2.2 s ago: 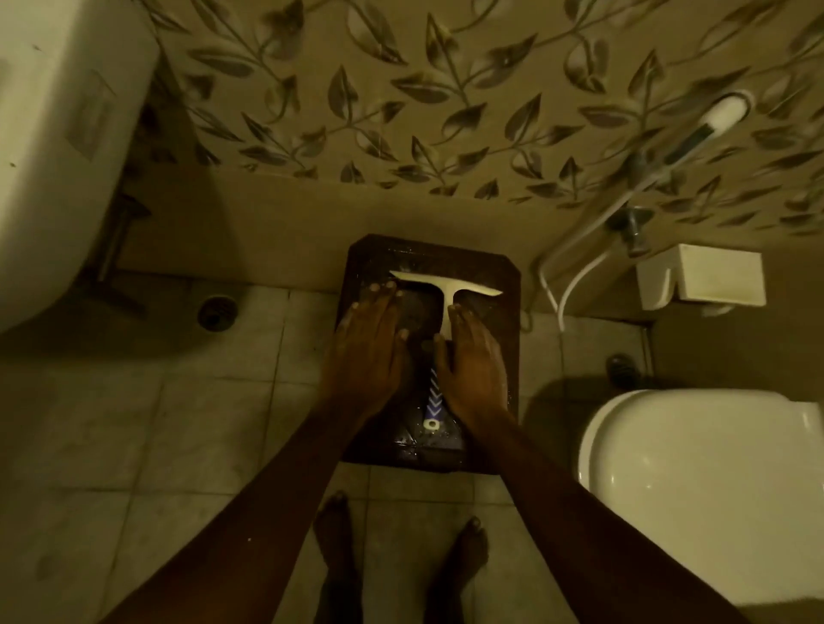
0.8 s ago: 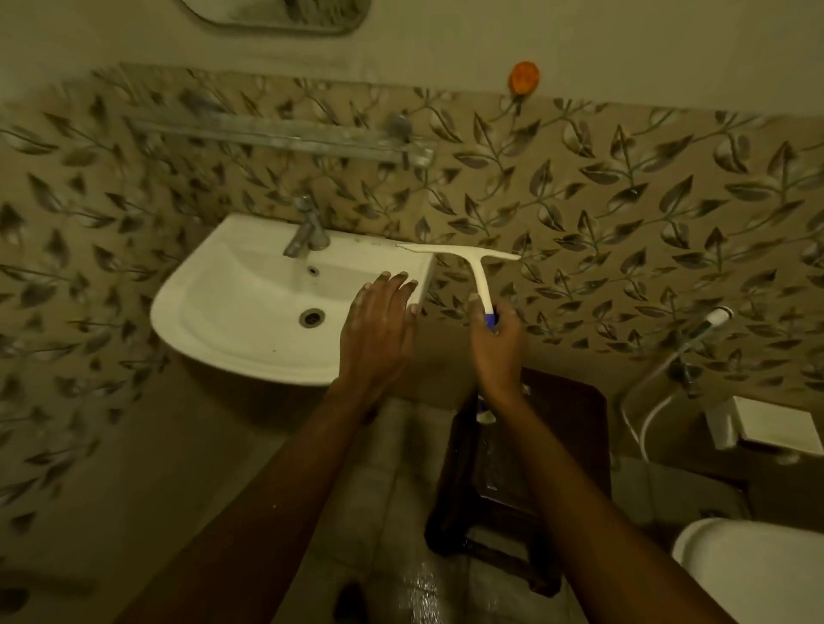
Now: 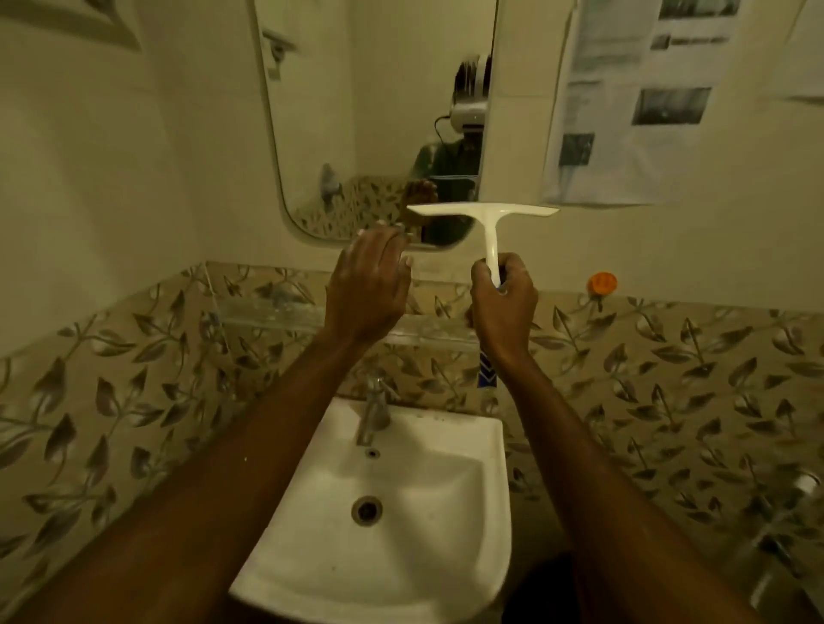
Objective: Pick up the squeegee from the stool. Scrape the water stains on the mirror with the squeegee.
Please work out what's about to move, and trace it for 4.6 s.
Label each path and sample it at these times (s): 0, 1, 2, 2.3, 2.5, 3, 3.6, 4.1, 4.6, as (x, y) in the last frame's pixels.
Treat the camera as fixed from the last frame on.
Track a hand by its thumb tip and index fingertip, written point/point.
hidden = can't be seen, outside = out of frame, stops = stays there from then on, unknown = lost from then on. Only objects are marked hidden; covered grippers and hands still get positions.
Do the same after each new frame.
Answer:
white squeegee with blue patterned handle: (494, 268) outside outside (464, 1) (457, 84) (464, 39) (462, 56) outside (442, 134)
left hand: (403, 258)/(400, 236) outside outside/(260, 11) outside/(260, 14) outside/(261, 17) outside/(261, 27) (247, 12)/(261, 51) (247, 15)/(263, 56) (248, 24)/(266, 64)
right hand: (478, 262)/(478, 268) outside outside outside (450, 43)/(452, 75) (464, 8)/(457, 37) (463, 8)/(455, 48) outside (443, 108)/(438, 134)

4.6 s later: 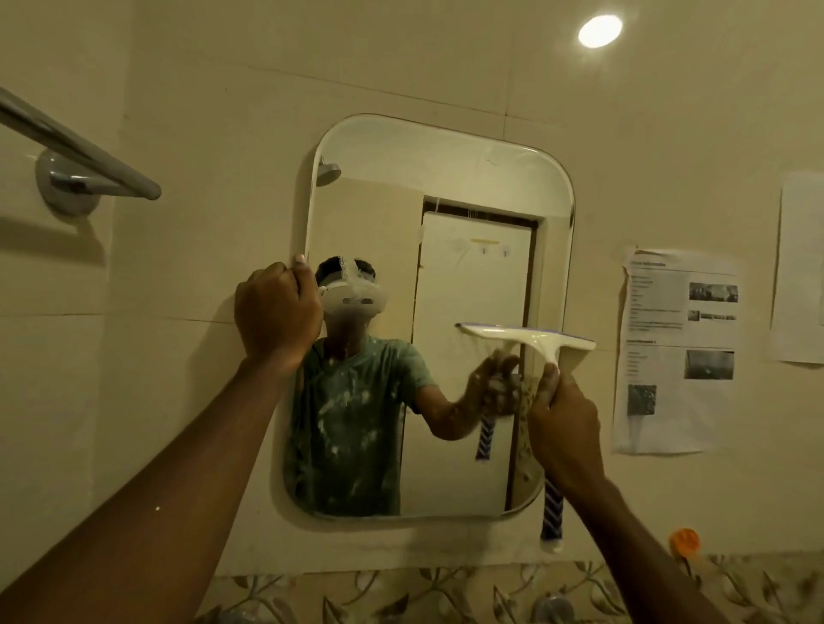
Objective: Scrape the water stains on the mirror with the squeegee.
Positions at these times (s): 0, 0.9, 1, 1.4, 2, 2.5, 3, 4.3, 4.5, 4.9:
white squeegee with blue patterned handle: (551, 396) (568, 380) (570, 366) (552, 513) (549, 529) (542, 526) (559, 494) (539, 391) (533, 293) (523, 200)
left hand: (294, 257)/(298, 295) (287, 311)/(287, 342) (285, 320)/(285, 349) (283, 332)/(284, 360) (281, 333)/(283, 358) (279, 335)/(281, 358) (282, 336)/(283, 359) (281, 331)/(282, 360) (280, 298)/(278, 344) (286, 169)/(296, 214)
right hand: (546, 367)/(528, 388) (564, 342)/(547, 375) (567, 324)/(548, 357) (546, 481)/(533, 491) (544, 496)/(532, 504) (536, 498)/(523, 516) (554, 462)/(536, 485) (539, 354)/(520, 377) (533, 251)/(518, 287) (524, 147)/(508, 197)

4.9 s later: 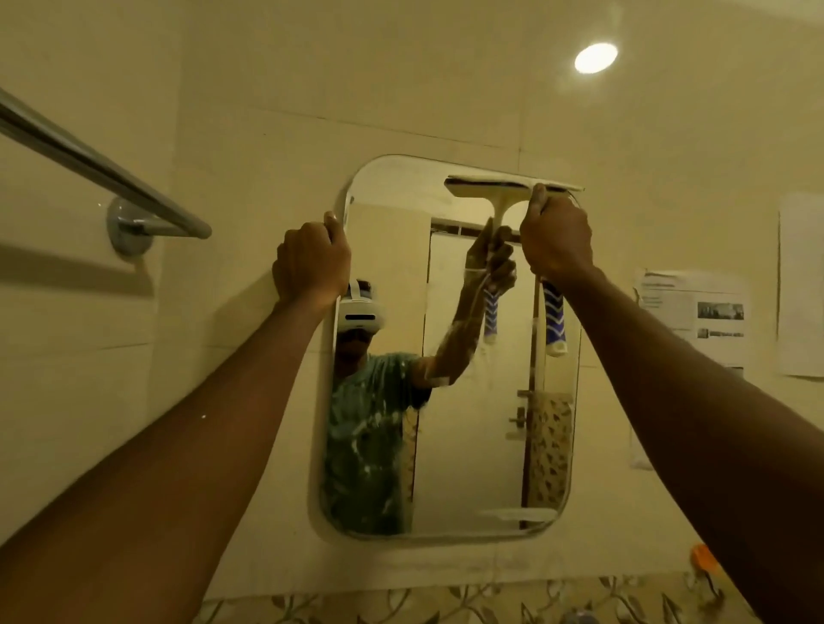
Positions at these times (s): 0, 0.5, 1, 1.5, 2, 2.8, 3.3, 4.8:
white squeegee with blue patterned handle: (543, 232) (541, 374) (540, 311) (560, 259) (567, 303) (566, 294) (562, 321) (528, 484)
left hand: (325, 208)/(331, 247) (333, 216)/(333, 249) (333, 223)/(334, 258) (326, 229)/(329, 267) (326, 228)/(331, 265) (327, 228)/(328, 262) (331, 235)/(327, 266) (325, 354)/(320, 390)
right hand: (543, 184)/(528, 228) (533, 336)/(519, 372) (538, 282)/(519, 311) (557, 208)/(538, 249) (558, 252)/(545, 289) (555, 246)/(544, 286) (550, 274)/(539, 314) (523, 456)/(509, 477)

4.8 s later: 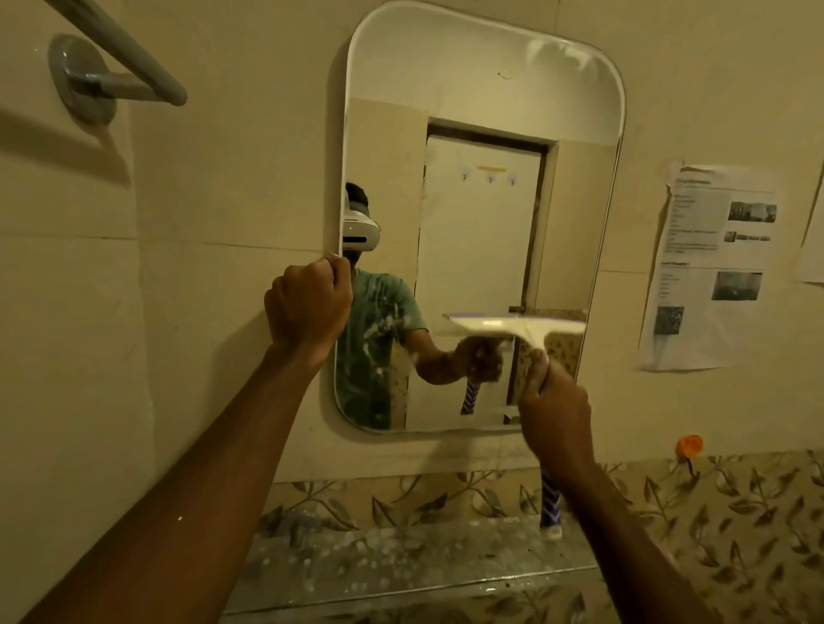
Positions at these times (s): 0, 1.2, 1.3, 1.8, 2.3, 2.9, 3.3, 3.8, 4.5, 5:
white squeegee with blue patterned handle: (541, 381) (533, 433) (528, 469) (537, 487) (553, 500) (515, 330) (499, 153) (485, 206) (512, 214) (548, 125)
left hand: (331, 251)/(327, 292) (326, 314)/(326, 352) (326, 314)/(327, 352) (327, 314)/(329, 354) (326, 312)/(327, 350) (319, 239)/(319, 283) (314, 67)/(331, 115) (320, 71)/(333, 123) (321, 81)/(335, 135) (320, 84)/(334, 136)
right hand: (538, 355)/(521, 375) (530, 406)/(515, 429) (520, 441)/(509, 465) (529, 455)/(519, 480) (547, 465)/(534, 505) (515, 298)/(498, 317) (505, 89)/(482, 133) (476, 169)/(465, 194) (510, 182)/(489, 208) (552, 54)/(523, 108)

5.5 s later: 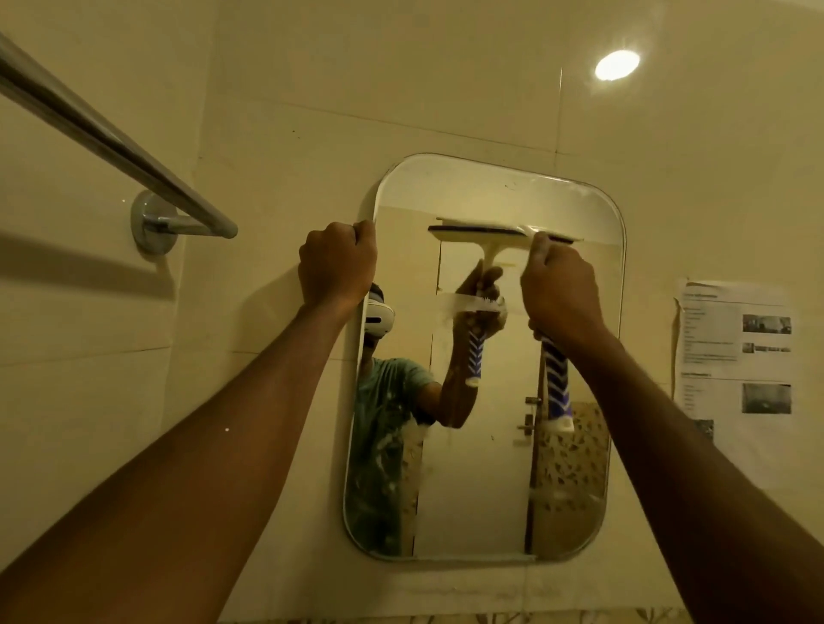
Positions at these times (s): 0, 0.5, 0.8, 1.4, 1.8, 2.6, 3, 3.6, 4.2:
white squeegee with blue patterned handle: (545, 287) (509, 442) (519, 358) (525, 399) (512, 535) (512, 499) (493, 600) outside outside
left hand: (354, 217)/(361, 259) (352, 229)/(359, 273) (347, 257)/(355, 299) (338, 298)/(348, 337) (346, 299)/(353, 339) (344, 362)/(346, 405) (335, 391)/(341, 436) (333, 406)/(340, 452) (335, 405)/(342, 452)
right hand: (542, 229)/(520, 272) (498, 399)/(485, 426) (513, 322)/(498, 347) (515, 363)/(501, 387) (506, 501)/(486, 523) (512, 459)/(490, 498) (488, 562)/(471, 584) (490, 590)/outside (496, 591)/outside

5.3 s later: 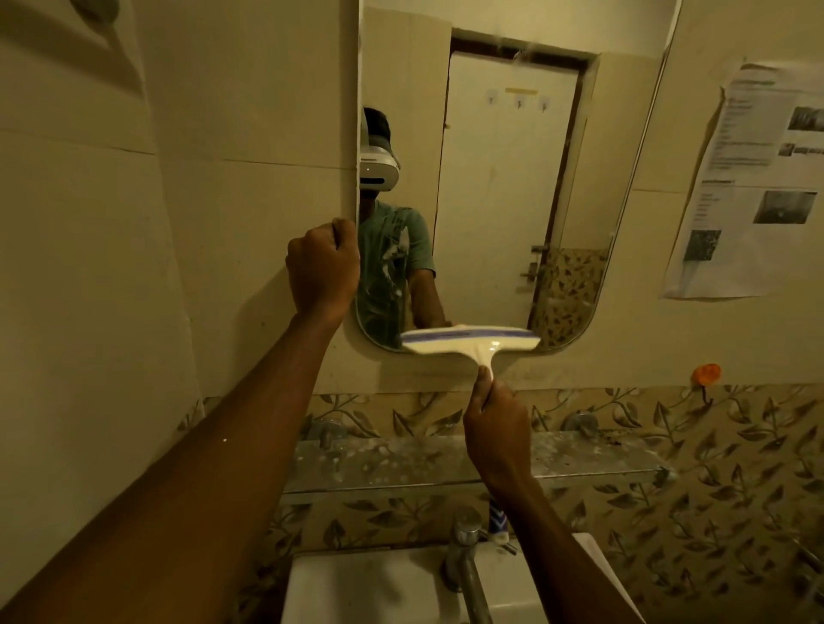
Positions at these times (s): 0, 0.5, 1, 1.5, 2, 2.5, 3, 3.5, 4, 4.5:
white squeegee with blue patterned handle: (488, 396) (510, 318) (507, 35) (454, 185) (474, 99) (461, 117) (437, 286) (440, 267) (446, 239) (437, 339)
left hand: (333, 216)/(347, 259) (324, 163)/(339, 214) outside outside outside outside/(350, 20) outside/(351, 26) (347, 10)/(352, 68) (350, 66)/(351, 116) (358, 115)/(354, 156)
right hand: (485, 369)/(471, 396) (512, 286)/(492, 318) outside/(481, 15) (431, 160)/(426, 182) (465, 48)/(452, 88) (454, 59)/(436, 100) (421, 272)/(415, 282) (422, 253)/(417, 266) (433, 212)/(422, 235) (420, 327)/(422, 344)

